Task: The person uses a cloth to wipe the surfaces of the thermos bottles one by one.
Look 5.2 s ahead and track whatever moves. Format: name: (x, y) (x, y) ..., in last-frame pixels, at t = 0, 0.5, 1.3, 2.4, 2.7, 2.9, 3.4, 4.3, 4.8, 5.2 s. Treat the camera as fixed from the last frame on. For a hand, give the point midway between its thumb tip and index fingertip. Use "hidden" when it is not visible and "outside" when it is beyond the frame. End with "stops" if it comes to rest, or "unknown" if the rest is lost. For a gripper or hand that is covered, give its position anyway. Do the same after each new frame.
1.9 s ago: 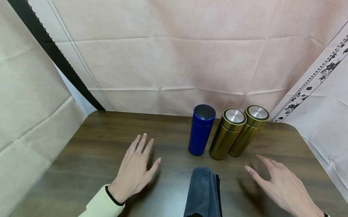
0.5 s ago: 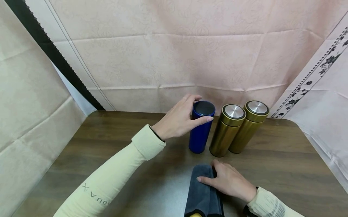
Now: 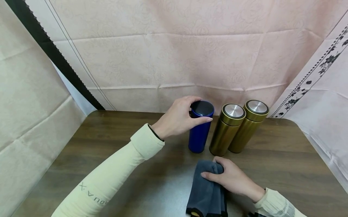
blue thermos bottle: (200, 127) (194, 131) (190, 137) stops
dark gray cloth: (207, 189) (212, 173) (212, 149) (199, 157) (199, 160) (202, 161) (204, 154) (198, 152) (206, 161) (207, 160)
left hand: (206, 109) (200, 113) (195, 122) (194, 121) (194, 123) stops
right hand: (206, 173) (215, 159) (212, 139) (197, 159) (195, 162) (193, 167) (202, 153) (188, 154) (186, 166) (191, 164)

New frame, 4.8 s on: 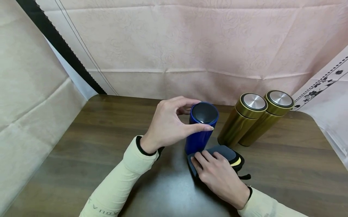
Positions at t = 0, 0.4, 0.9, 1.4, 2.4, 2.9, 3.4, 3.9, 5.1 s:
blue thermos bottle: (200, 130) (199, 130) (199, 129) (199, 128) (198, 126) (199, 124) (200, 125) (196, 125) (182, 127)
dark gray cloth: (216, 156) (217, 156) (218, 142) (211, 146) (214, 144) (207, 139) (208, 154) (192, 161) (201, 137)
left hand: (205, 116) (204, 116) (205, 115) (204, 114) (203, 112) (204, 112) (204, 111) (200, 111) (187, 115)
right hand: (194, 161) (200, 159) (210, 143) (189, 150) (201, 145) (194, 138) (182, 149) (194, 158) (202, 118)

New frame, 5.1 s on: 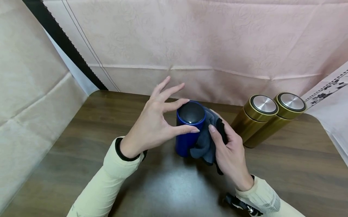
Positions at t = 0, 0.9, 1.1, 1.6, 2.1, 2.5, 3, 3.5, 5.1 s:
blue thermos bottle: (189, 129) (189, 130) (189, 130) (187, 131) (188, 134) stops
dark gray cloth: (207, 139) (201, 156) (199, 157) (205, 137) (201, 153) (198, 165) (206, 143) hidden hidden
right hand: (209, 119) (195, 125) (199, 130) (211, 117) (192, 119) (196, 138) (208, 118) unknown

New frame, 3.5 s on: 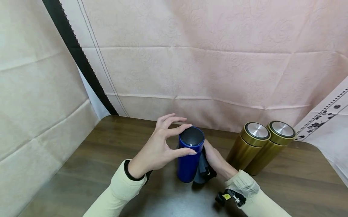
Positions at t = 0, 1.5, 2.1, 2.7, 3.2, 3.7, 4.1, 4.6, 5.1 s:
dark gray cloth: hidden hidden (203, 177) (204, 173) (222, 161) (225, 141) (200, 136) (195, 133) (189, 143)
left hand: (193, 140) (192, 140) (191, 141) (192, 140) (185, 144) (185, 158) stops

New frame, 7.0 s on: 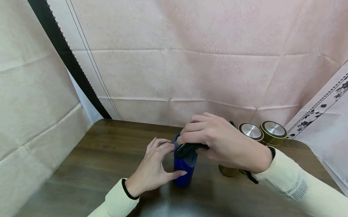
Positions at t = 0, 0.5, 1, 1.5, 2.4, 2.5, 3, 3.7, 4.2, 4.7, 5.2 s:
dark gray cloth: (189, 151) (193, 137) (196, 152) (188, 136) (183, 144) (181, 140) (201, 140) (180, 139) (200, 141) (184, 148) (190, 135)
right hand: (182, 147) (192, 132) (192, 145) (187, 132) (178, 141) (178, 136) (199, 135) (178, 136) (200, 135) (182, 142) (192, 130)

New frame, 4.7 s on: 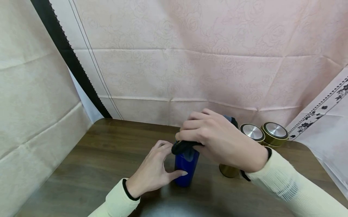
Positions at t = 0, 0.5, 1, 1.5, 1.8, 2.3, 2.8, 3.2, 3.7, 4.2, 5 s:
blue thermos bottle: (185, 162) (187, 159) (185, 160) (187, 159) (187, 159) (187, 159) (187, 159) (187, 158) (174, 145) (157, 132) (159, 133)
dark gray cloth: (186, 148) (192, 135) (195, 150) (190, 133) (205, 142) (234, 134) (225, 147) (223, 148) (227, 154) (218, 167) (196, 184)
left hand: (185, 162) (184, 162) (184, 162) (184, 161) (184, 162) (184, 162) (187, 161) (187, 161) (176, 150) (159, 137) (161, 137)
right hand: (184, 142) (194, 130) (191, 143) (188, 129) (204, 135) (228, 127) (227, 130) (223, 131) (226, 144) (213, 151) (194, 162)

